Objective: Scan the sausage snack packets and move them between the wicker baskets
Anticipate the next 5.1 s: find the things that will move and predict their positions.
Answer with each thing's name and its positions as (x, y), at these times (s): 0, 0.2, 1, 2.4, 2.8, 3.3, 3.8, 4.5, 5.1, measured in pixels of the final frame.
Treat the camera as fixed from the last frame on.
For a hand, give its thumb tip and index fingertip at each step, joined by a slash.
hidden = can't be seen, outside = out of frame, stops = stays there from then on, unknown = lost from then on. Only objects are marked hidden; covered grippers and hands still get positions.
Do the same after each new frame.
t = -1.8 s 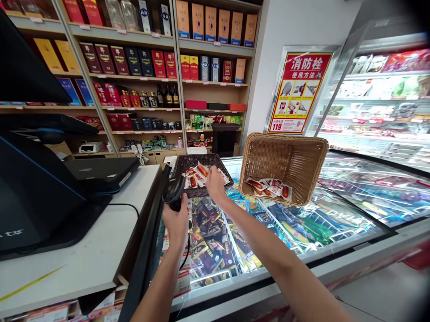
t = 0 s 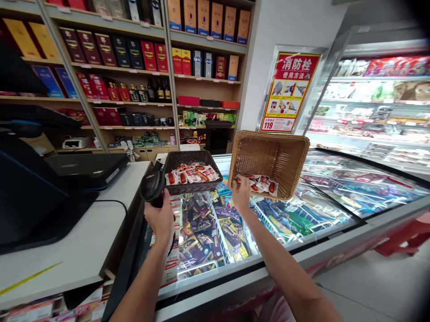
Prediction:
black handheld barcode scanner: (153, 187) (134, 190) (192, 192) (160, 188) (161, 189) (171, 190) (178, 189) (196, 193) (196, 192)
red and white sausage packet: hidden hidden (230, 186) (246, 176) hidden hidden hidden hidden hidden
red and white sausage packet: hidden hidden hidden hidden hidden (206, 165) (219, 189) (226, 180) (234, 179)
left hand: (167, 189)/(162, 192) (149, 190)/(145, 190) (202, 198)/(195, 206) (168, 188)/(165, 193) (172, 190)/(170, 196) (181, 192)/(178, 198) (191, 192)/(185, 202) (204, 203)/(196, 209) (205, 201)/(197, 210)
right hand: (235, 180)/(233, 178) (191, 182)/(190, 183) (240, 183)/(240, 191) (245, 176)/(246, 172) (194, 176)/(197, 177) (209, 169)/(207, 168) (222, 180)/(221, 182) (227, 181)/(228, 177) (236, 178)/(237, 177)

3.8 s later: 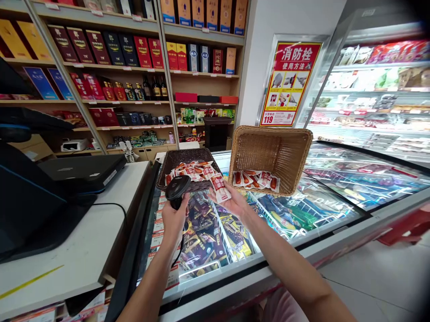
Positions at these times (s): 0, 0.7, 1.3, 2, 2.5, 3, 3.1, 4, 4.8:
black handheld barcode scanner: (177, 190) (196, 193) (195, 192) (184, 191) (175, 189) (199, 195) (198, 195) (201, 195) (164, 187)
red and white sausage packet: (220, 188) (227, 178) (235, 177) hidden hidden hidden hidden hidden hidden
red and white sausage packet: hidden hidden hidden hidden (209, 165) (232, 176) (232, 175) (230, 178) hidden
left hand: (190, 193)/(184, 202) (204, 203)/(196, 209) (205, 202)/(197, 210) unknown
right hand: (222, 179)/(221, 180) (228, 179)/(228, 175) (237, 176)/(238, 175) (207, 173)/(209, 171) (212, 166)/(214, 165) (238, 179)/(236, 178) (239, 178)/(237, 178) (237, 180)/(235, 180) (247, 169)/(251, 165)

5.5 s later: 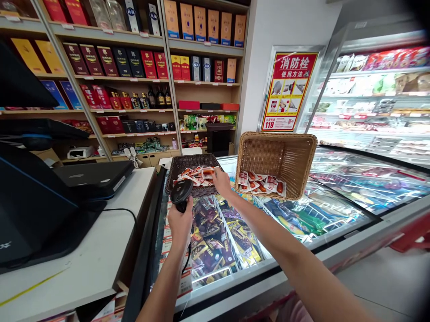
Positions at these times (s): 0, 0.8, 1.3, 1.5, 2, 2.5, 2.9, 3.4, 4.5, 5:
black handheld barcode scanner: (181, 193) (206, 197) (210, 199) (210, 199) (213, 200) (212, 201) (198, 196) (169, 195) (206, 196) (209, 199)
red and white sausage packet: (210, 171) (241, 181) (240, 181) (240, 182) (241, 181) (241, 181) (255, 171) hidden hidden hidden
left hand: (191, 197)/(188, 204) (217, 204)/(209, 212) (219, 207)/(212, 217) (219, 207)/(212, 217) (223, 209)/(214, 216) (222, 209)/(214, 219) (209, 201)/(202, 209) (179, 196)/(178, 201) (216, 204)/(208, 214) (217, 207)/(209, 218)
right hand: (214, 174)/(212, 173) (251, 184)/(247, 190) (251, 185)/(245, 190) (251, 185)/(245, 189) (251, 185)/(246, 191) (252, 185)/(247, 190) (261, 175)/(258, 176) (190, 184)/(195, 181) (244, 183)/(242, 183) (241, 185)/(240, 186)

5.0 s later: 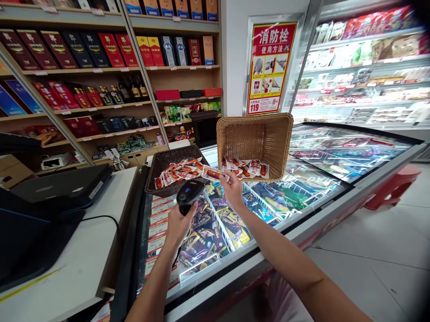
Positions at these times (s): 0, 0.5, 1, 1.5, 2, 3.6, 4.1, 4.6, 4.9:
black handheld barcode scanner: (189, 195) (156, 189) (159, 186) (171, 192) (177, 212) (177, 210) (173, 213) (159, 206) (157, 207)
red and white sausage packet: (213, 174) (233, 162) hidden hidden hidden hidden hidden hidden hidden
red and white sausage packet: hidden hidden hidden (198, 167) (216, 185) hidden hidden hidden hidden
left hand: (197, 202)/(191, 214) (170, 191)/(163, 200) (171, 189)/(165, 196) (183, 197)/(175, 205) (193, 220)/(182, 227) (190, 216)/(181, 226) (188, 219)/(179, 229) (173, 213)/(164, 223) (171, 212)/(163, 221)
right hand: (221, 176)/(221, 176) (241, 160)/(244, 155) (195, 163)/(193, 162) (200, 165)/(201, 168) (225, 191)/(222, 194) unknown

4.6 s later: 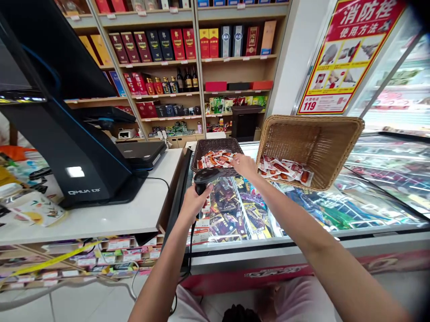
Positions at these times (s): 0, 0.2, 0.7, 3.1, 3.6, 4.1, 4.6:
black handheld barcode scanner: (204, 178) (203, 178) (207, 177) (210, 175) (222, 181) (218, 184) (226, 182)
red and white sausage packet: hidden hidden hidden (241, 160) (255, 188) (252, 179) (253, 175)
left hand: (215, 186)/(206, 192) (213, 185)/(205, 190) (219, 186)/(209, 191) (220, 182)/(211, 187) (234, 190)/(222, 194) (229, 192)/(218, 196) (236, 193)/(224, 196)
right hand: (229, 161)/(233, 160) (221, 167)/(228, 162) (241, 156)/(240, 160) (250, 159)/(247, 163) (255, 194)/(257, 196) (251, 184)/(254, 179) (253, 181)/(257, 176)

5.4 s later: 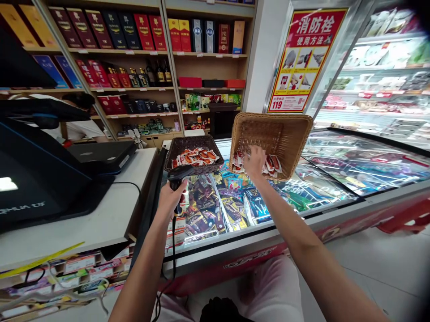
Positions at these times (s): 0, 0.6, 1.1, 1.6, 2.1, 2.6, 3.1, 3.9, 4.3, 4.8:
black handheld barcode scanner: (179, 174) (148, 184) (184, 179) (211, 179) (218, 182) (205, 181) (150, 182) (182, 180) (214, 177) (218, 179)
red and white sausage packet: hidden hidden (223, 164) (243, 170) (243, 171) (256, 164) hidden hidden hidden hidden
red and white sausage packet: hidden hidden hidden hidden hidden hidden hidden (208, 160) (237, 165) (246, 169)
left hand: (190, 180)/(182, 187) (161, 188)/(157, 195) (197, 185)/(188, 190) (223, 187)/(211, 192) (230, 191)/(217, 197) (217, 188)/(206, 194) (164, 184)/(158, 191) (192, 185)/(185, 191) (222, 185)/(214, 191) (228, 188)/(218, 193)
right hand: (245, 152)/(245, 148) (189, 157)/(189, 157) (225, 168)/(225, 169) (250, 180)/(246, 182) (251, 182)/(245, 182) (262, 166)/(256, 168) (199, 160)/(198, 161) (215, 159)/(214, 163) (246, 167)/(243, 170) (255, 168)/(252, 172)

